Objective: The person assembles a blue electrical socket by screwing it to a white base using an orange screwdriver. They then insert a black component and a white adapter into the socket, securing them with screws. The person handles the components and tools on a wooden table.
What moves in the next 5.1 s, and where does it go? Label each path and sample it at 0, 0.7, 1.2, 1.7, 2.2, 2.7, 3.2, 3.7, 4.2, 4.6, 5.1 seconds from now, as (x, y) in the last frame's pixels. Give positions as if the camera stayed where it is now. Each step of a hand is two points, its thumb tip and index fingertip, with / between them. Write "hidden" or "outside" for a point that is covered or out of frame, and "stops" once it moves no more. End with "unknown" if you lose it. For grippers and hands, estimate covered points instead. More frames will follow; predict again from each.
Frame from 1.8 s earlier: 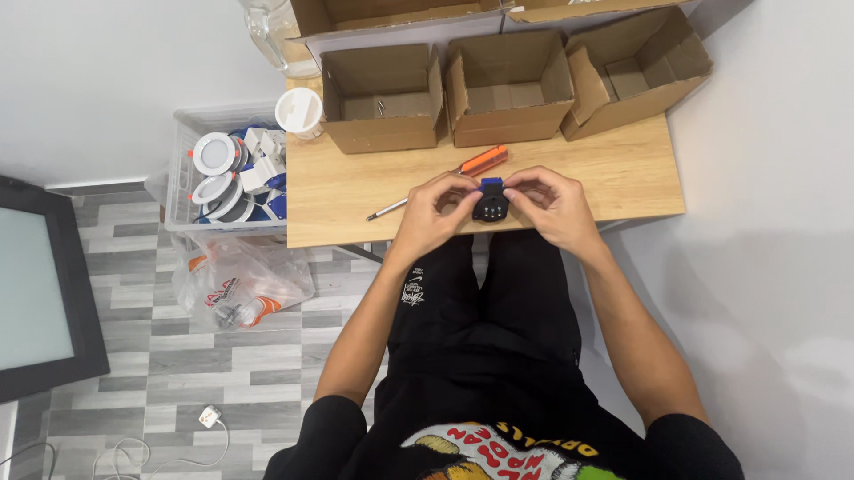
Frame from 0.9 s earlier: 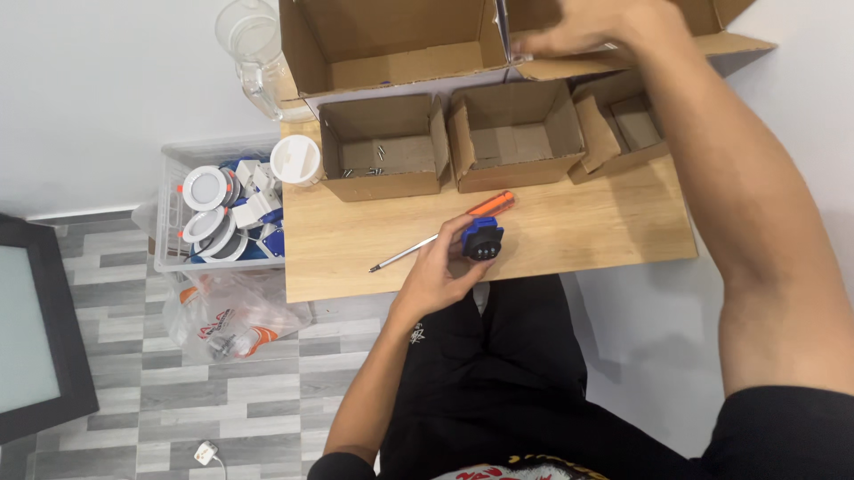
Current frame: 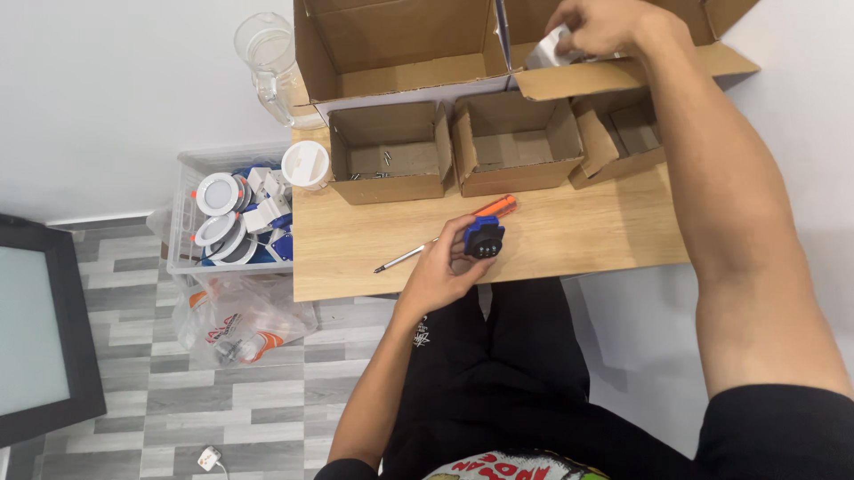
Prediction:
blue and black socket: (484, 239) (463, 238) (462, 246) (497, 248) (527, 238) stops
white square socket base: (551, 51) (600, 133) (521, 258) (526, 239) (535, 256) (531, 257) (534, 254) (525, 254) stops
left hand: (492, 262)/(479, 221) (483, 259)/(455, 217) (460, 261)/(450, 212) (510, 274)/(491, 223) (533, 266)/(532, 217) (538, 263)/(535, 222) (539, 259)/(531, 223) stops
right hand: (564, 47)/(550, 34) (605, 146)/(622, 113) (533, 259)/(522, 229) (554, 227)/(538, 219) (575, 223)/(553, 218) (566, 231)/(550, 225) (535, 260)/(538, 222) (550, 216)/(545, 180) (482, 168)/(475, 134) (505, 149)/(497, 146) (514, 163)/(520, 154)

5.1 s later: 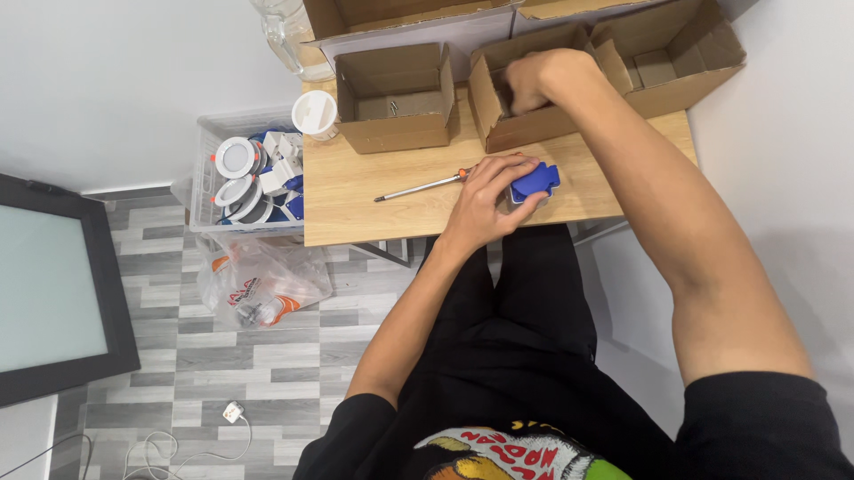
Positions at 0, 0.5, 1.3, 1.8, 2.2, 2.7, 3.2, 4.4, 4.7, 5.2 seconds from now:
blue and black socket: (534, 180) (533, 174) (530, 182) (515, 222) (511, 236) (516, 255) (528, 272) (494, 202) (494, 197) (495, 181)
white square socket base: (530, 196) (527, 190) (528, 198) (513, 233) (512, 241) (524, 237) (517, 243) (494, 214) (496, 208) (495, 194)
small white adapter: hidden hidden (581, 169) (557, 227) (542, 236) (542, 242) hidden hidden hidden hidden
orange screwdriver: (459, 176) (459, 176) (459, 176) (459, 176) (459, 176) (459, 176) (459, 176) (474, 162) (495, 73) (417, 28)
left hand: (545, 196)/(536, 164) (541, 189)/(535, 160) (540, 205)/(533, 164) (528, 246)/(519, 203) (523, 259)/(514, 217) (528, 276)/(521, 242) (525, 276)/(537, 273) (509, 227)/(499, 192) (516, 222)/(496, 186) (512, 202)/(496, 170)
right hand: (526, 110)/(533, 103) (499, 127)/(509, 123) (578, 179)/(587, 148) (556, 236)/(561, 217) (543, 241)/(543, 231) (540, 247)/(541, 241) (554, 230)/(547, 268) (513, 182)/(511, 163) (577, 102)/(595, 84) (460, 63)/(460, 52)

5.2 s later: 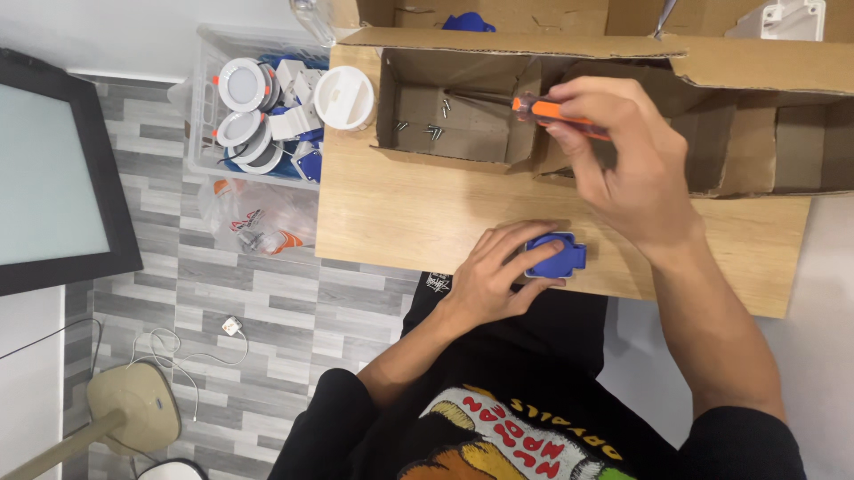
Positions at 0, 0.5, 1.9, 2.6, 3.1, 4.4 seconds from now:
blue and black socket: (554, 256) (555, 266) (554, 281) (554, 281) (554, 281) (555, 255)
white square socket base: (548, 264) (551, 278) (545, 294) (545, 294) (545, 294) (551, 270)
orange screwdriver: (520, 104) (566, 176) (731, 477) (723, 473) outside (717, 387)
small metal screw: (446, 108) (460, 115) (532, 211) (538, 200) (533, 226) (580, 259)
left hand: (565, 277)/(558, 243) (566, 288)/(560, 248) (528, 238)/(545, 236) (538, 256)/(558, 261) (532, 253)/(549, 251) (585, 297)/(580, 225)
right hand: (558, 120)/(565, 110) (630, 166)/(644, 165) (821, 426)/outside (825, 422)/outside outside (747, 283)/(769, 303)

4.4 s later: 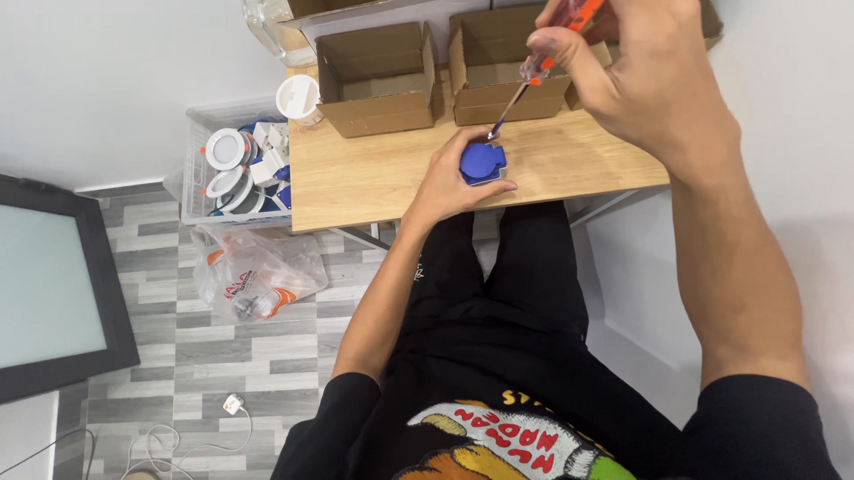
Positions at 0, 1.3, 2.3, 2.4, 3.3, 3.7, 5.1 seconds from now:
orange screwdriver: (532, 73) (500, 84) (497, 82) (497, 82) (498, 87) stops
right hand: (539, 23)/(555, 29) (486, 47)/(518, 56) unknown

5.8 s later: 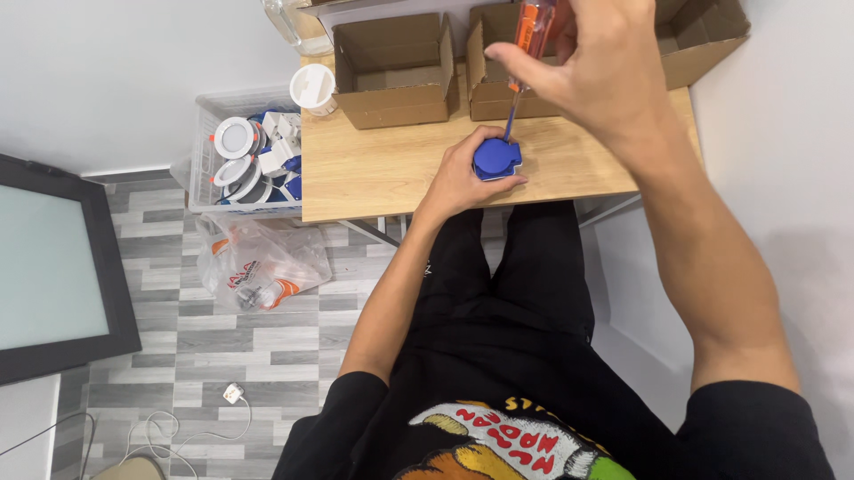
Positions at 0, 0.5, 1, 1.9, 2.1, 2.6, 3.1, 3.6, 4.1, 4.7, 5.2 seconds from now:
orange screwdriver: (519, 83) (531, 42) (420, 68) (579, 13) (596, 48) (620, 98) (618, 128) (619, 140) (593, 127) (541, 119) (541, 112)
small metal screw: hidden hidden hidden (430, 36) (442, 62) (460, 98) (461, 118) (480, 145) (514, 169) stops
left hand: (526, 180)/(508, 141) (527, 181)/(510, 143) (525, 178)/(508, 139) (444, 99)/(423, 77) (450, 78)/(425, 43) (458, 103)/(458, 93) (463, 127)/(456, 118) (480, 150)/(478, 146) (526, 192)/(517, 142) (525, 180)/(515, 141) (524, 175)/(515, 142)
right hand: (491, 49)/(542, 32) outside (431, 60)/(444, 36) outside (656, 34)/(729, 22) (677, 95)/(746, 87) (680, 135)/(745, 126) (679, 145)/(729, 116) (632, 104)/(687, 48) (552, 101)/(572, 27) (489, 93)/(555, 39)

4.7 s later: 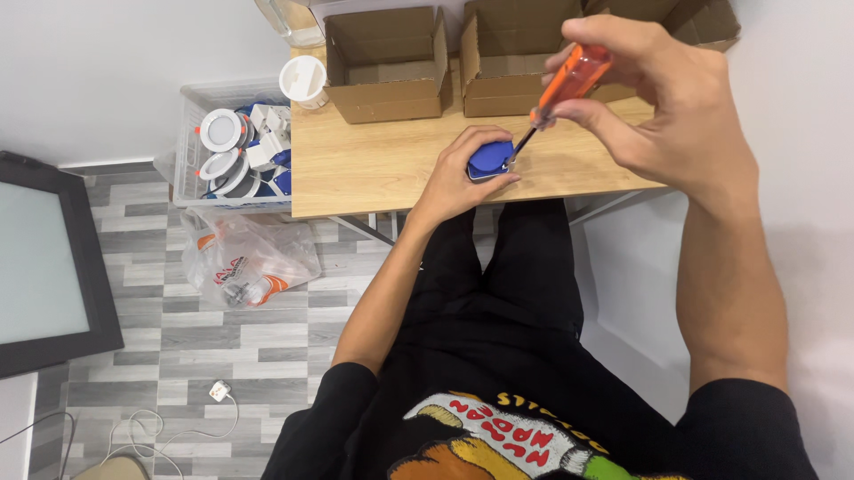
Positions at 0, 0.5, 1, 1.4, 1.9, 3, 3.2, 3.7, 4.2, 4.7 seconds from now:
right hand: (551, 100)/(574, 27) (488, 91)/(555, 38) (535, 104)/(545, 27) (491, 86)/(560, 19) (535, 115)/(545, 41) (506, 99)/(567, 26) (525, 82)/(552, 35) (522, 94)/(563, 24) (563, 92)/(552, 28) (520, 83)/(549, 26)

